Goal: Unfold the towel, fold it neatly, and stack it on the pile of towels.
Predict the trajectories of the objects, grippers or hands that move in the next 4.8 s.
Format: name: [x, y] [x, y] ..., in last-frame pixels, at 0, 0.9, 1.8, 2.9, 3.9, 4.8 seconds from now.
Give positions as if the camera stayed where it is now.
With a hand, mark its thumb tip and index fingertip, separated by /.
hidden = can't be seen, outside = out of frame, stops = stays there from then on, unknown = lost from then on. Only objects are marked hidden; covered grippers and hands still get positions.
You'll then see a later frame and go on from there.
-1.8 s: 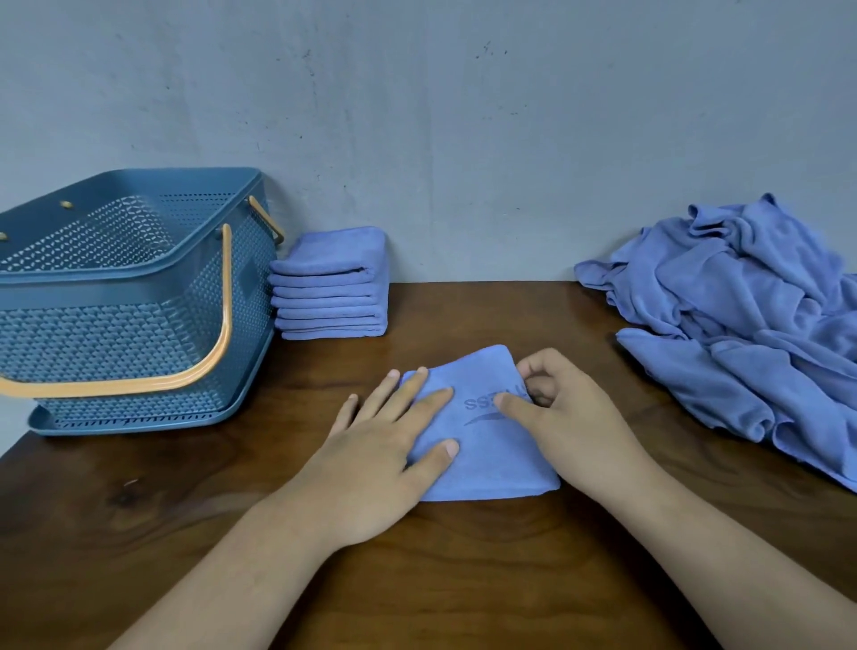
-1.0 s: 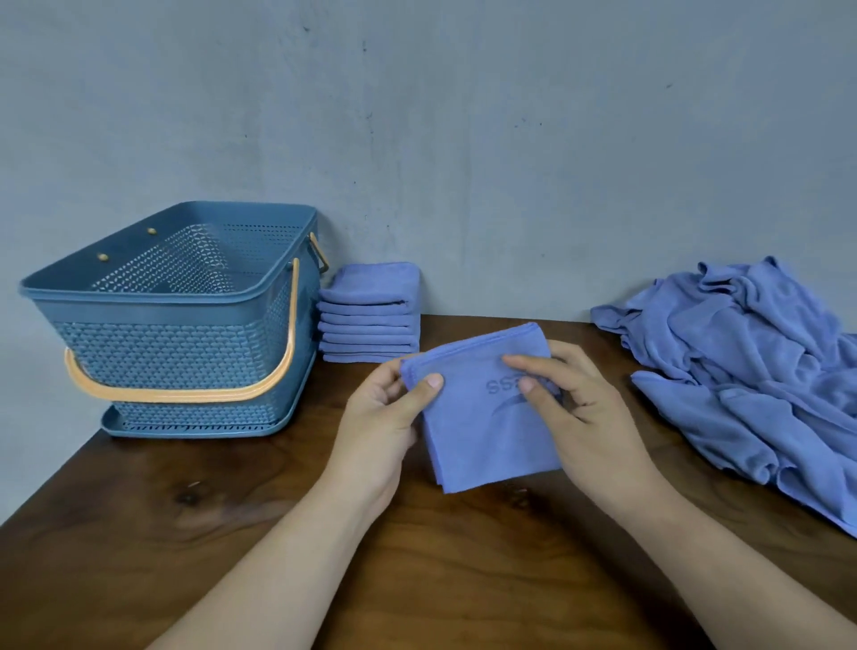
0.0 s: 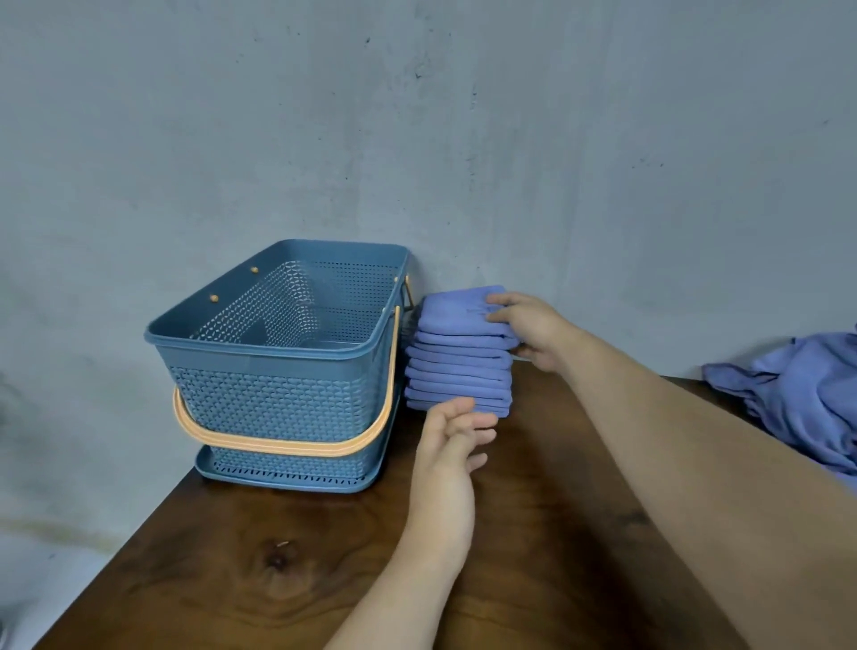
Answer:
blue towel with printed logo: hidden hidden outside [745, 519] outside outside
left hand: [477, 433]/[477, 408] [490, 467]/[511, 439] outside [643, 482]/[655, 471] [706, 564]/[644, 605] [552, 474]/[555, 446]
right hand: [487, 318]/[483, 300] [634, 482]/[619, 446] outside [846, 516]/[826, 469] [782, 574]/[748, 504] [795, 549]/[780, 492]

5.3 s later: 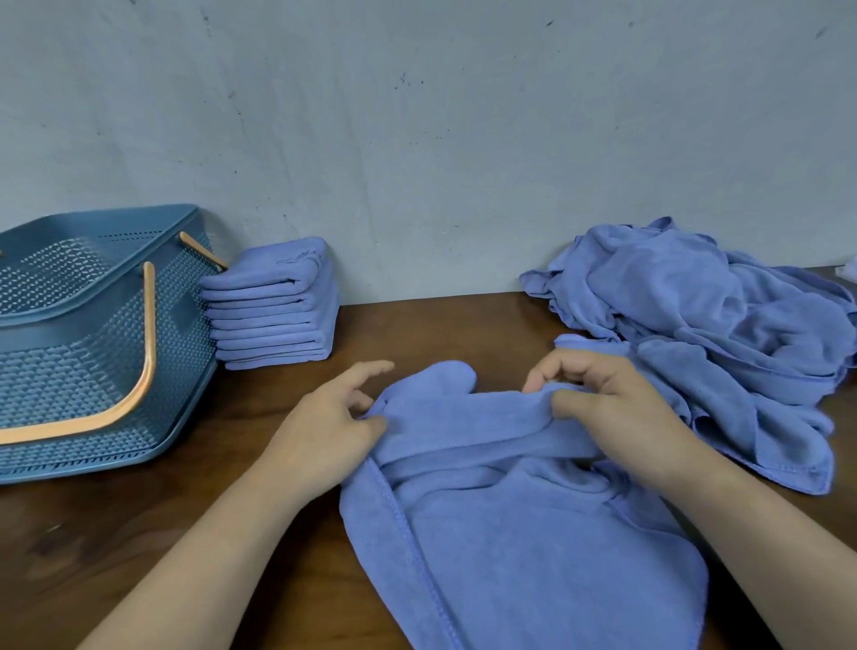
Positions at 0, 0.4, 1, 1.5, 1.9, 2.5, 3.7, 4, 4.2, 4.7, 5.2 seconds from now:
blue towel with printed logo: [509, 512] [507, 510] [491, 481] [490, 476] [483, 473] [489, 484] [448, 426] [442, 423] [448, 403] [452, 410] [468, 466]
left hand: [377, 415]/[400, 366] [365, 432]/[421, 417] [388, 398]/[386, 376] [401, 417]/[406, 386] [339, 410]/[345, 376] [492, 571]/[510, 561] [359, 370]/[366, 391] [377, 372]/[373, 390] [342, 348]/[348, 360] [312, 353]/[315, 351] [383, 482]/[388, 481]
right hand: [553, 401]/[531, 398] [528, 409]/[513, 419] [527, 424]/[503, 383] [531, 409]/[527, 398] [523, 432]/[511, 361] [512, 471]/[513, 477] [490, 514]/[489, 478] [501, 456]/[523, 457] [567, 335]/[561, 350] [574, 323]/[545, 314] [577, 465]/[540, 459]

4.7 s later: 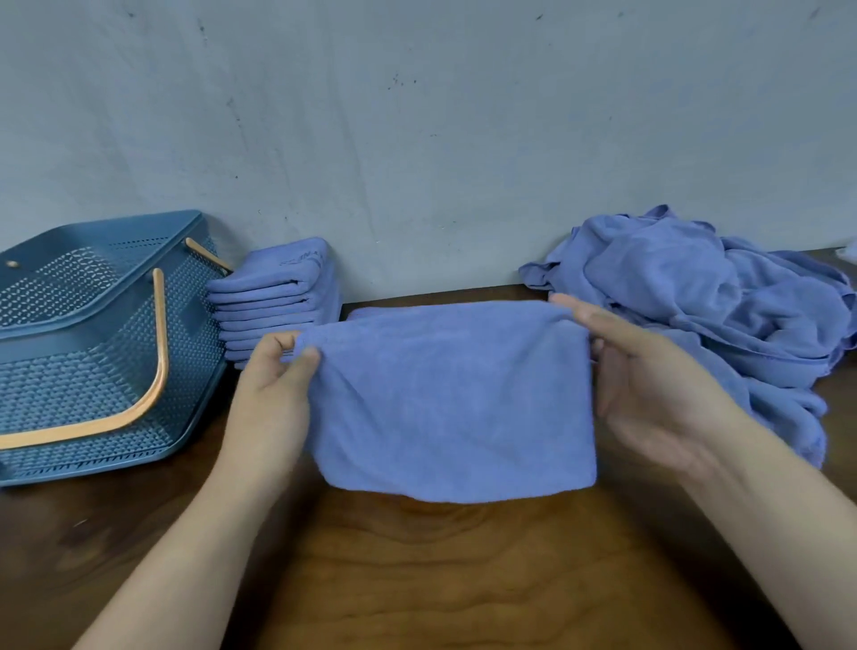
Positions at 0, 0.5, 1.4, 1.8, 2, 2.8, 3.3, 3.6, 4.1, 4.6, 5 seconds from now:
blue towel with printed logo: [453, 402] [470, 455] [461, 425] [448, 429] [455, 430] [462, 479] [474, 505] [473, 505] [476, 506] [468, 503] [466, 507]
left hand: [318, 351]/[320, 349] [389, 472]/[394, 471] [363, 380]/[347, 343] [372, 469]/[372, 456] [378, 518]/[383, 497] [360, 535]/[313, 545] [357, 382]/[356, 420] [351, 390]/[351, 383] [344, 406]/[367, 376] [355, 405]/[365, 382] [364, 401]/[363, 375]
right hand: [568, 315]/[540, 307] [575, 452]/[539, 447] [537, 399]/[522, 350] [506, 431]/[481, 387] [506, 430]/[481, 387] [528, 476]/[496, 435] [547, 383]/[542, 354] [565, 377]/[540, 359] [592, 390]/[563, 356] [556, 373]/[555, 342] [557, 412]/[552, 373]

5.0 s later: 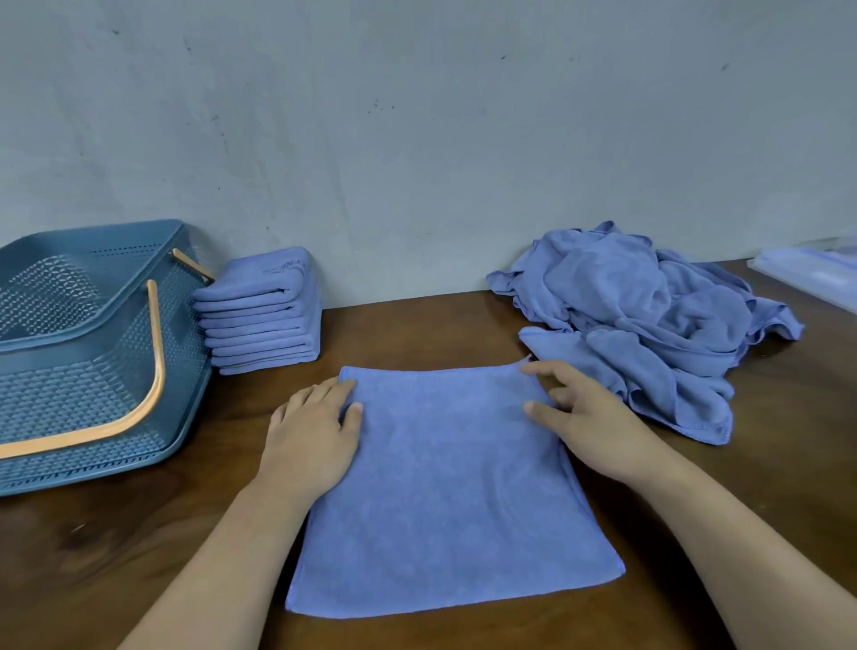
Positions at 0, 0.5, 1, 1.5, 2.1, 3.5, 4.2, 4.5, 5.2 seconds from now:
blue towel with printed logo: [449, 490] [454, 489] [448, 488] [446, 485] [443, 492] [440, 478] [432, 449] stops
left hand: [352, 400]/[349, 376] [358, 399]/[351, 376] [352, 451]/[326, 419] [312, 495]/[316, 494] [345, 381]/[343, 383] [407, 407]/[401, 368] [385, 502]/[385, 443] [394, 464]/[393, 440] [434, 554]/[462, 507]
right hand: [525, 403]/[520, 371] [536, 393]/[530, 381] [496, 401]/[483, 378] [496, 398]/[482, 370] [519, 370]/[515, 358] [448, 399]/[441, 358] [531, 466]/[505, 428] [543, 465]/[517, 451] [481, 504]/[454, 449]

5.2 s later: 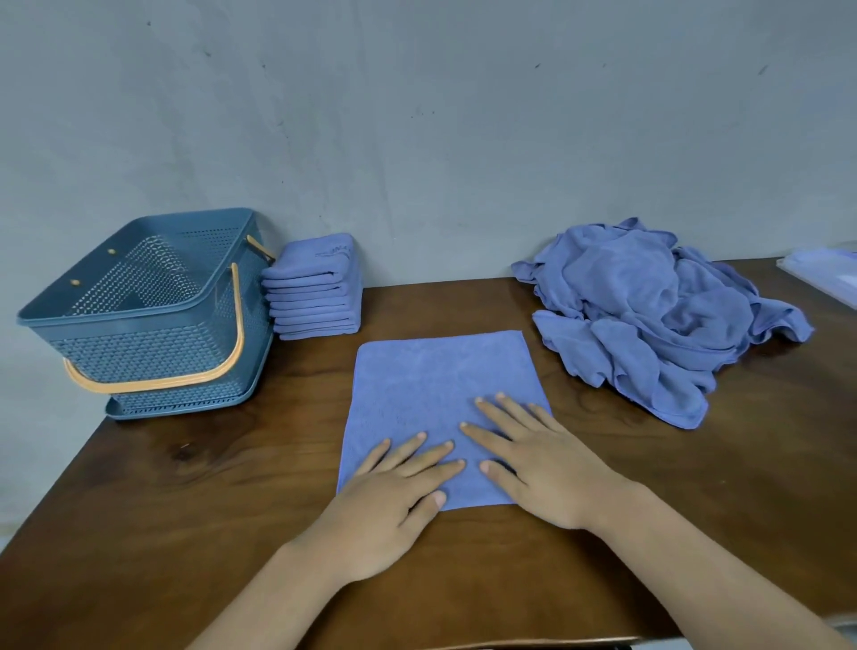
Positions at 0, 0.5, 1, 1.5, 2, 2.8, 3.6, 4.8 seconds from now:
blue towel with printed logo: [445, 415] [453, 426] [448, 429] [448, 426] [454, 418] [465, 397] [456, 386] [454, 388]
left hand: [443, 490]/[467, 460] [422, 503]/[433, 451] [467, 532]/[464, 514] [484, 520]/[473, 497] [366, 494]/[377, 490] [375, 375]/[377, 387] [371, 370]/[387, 359] [396, 376]/[384, 341]
right hand: [482, 459]/[465, 416] [490, 495]/[478, 434] [503, 516]/[494, 511] [502, 500]/[496, 496] [560, 474]/[545, 459] [552, 369]/[542, 362] [535, 356]/[523, 342] [512, 361]/[509, 338]

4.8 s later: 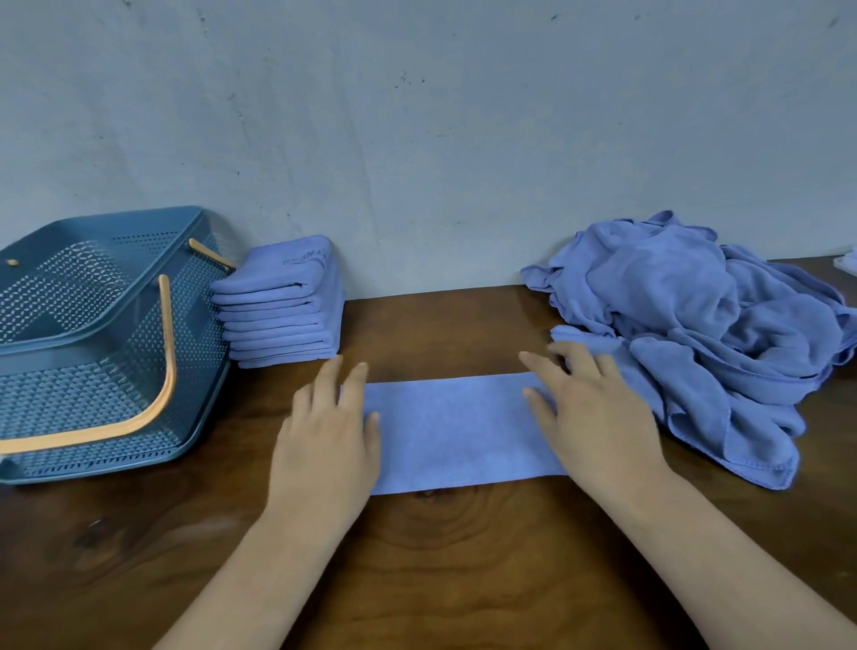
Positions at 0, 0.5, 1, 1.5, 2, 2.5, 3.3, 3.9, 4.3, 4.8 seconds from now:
blue towel with printed logo: [455, 432] [451, 432] [458, 429] [453, 421] [454, 419] [464, 444] [476, 454] [490, 448] [478, 450] [439, 458]
left hand: [379, 418]/[363, 369] [442, 456]/[418, 385] [423, 440]/[407, 393] [441, 450]/[439, 395] [467, 475]/[461, 459] [472, 488]/[461, 500] [477, 480]/[482, 419] [473, 479]/[471, 413] [392, 489]/[397, 418] [393, 488]/[387, 404]
right hand: [531, 394]/[526, 362] [480, 452]/[478, 385] [522, 424]/[517, 377] [498, 452]/[479, 395] [491, 471]/[473, 401] [534, 405]/[523, 370] [552, 413]/[539, 394] [548, 448]/[541, 373] [547, 407]/[540, 374] [477, 393]/[444, 359]

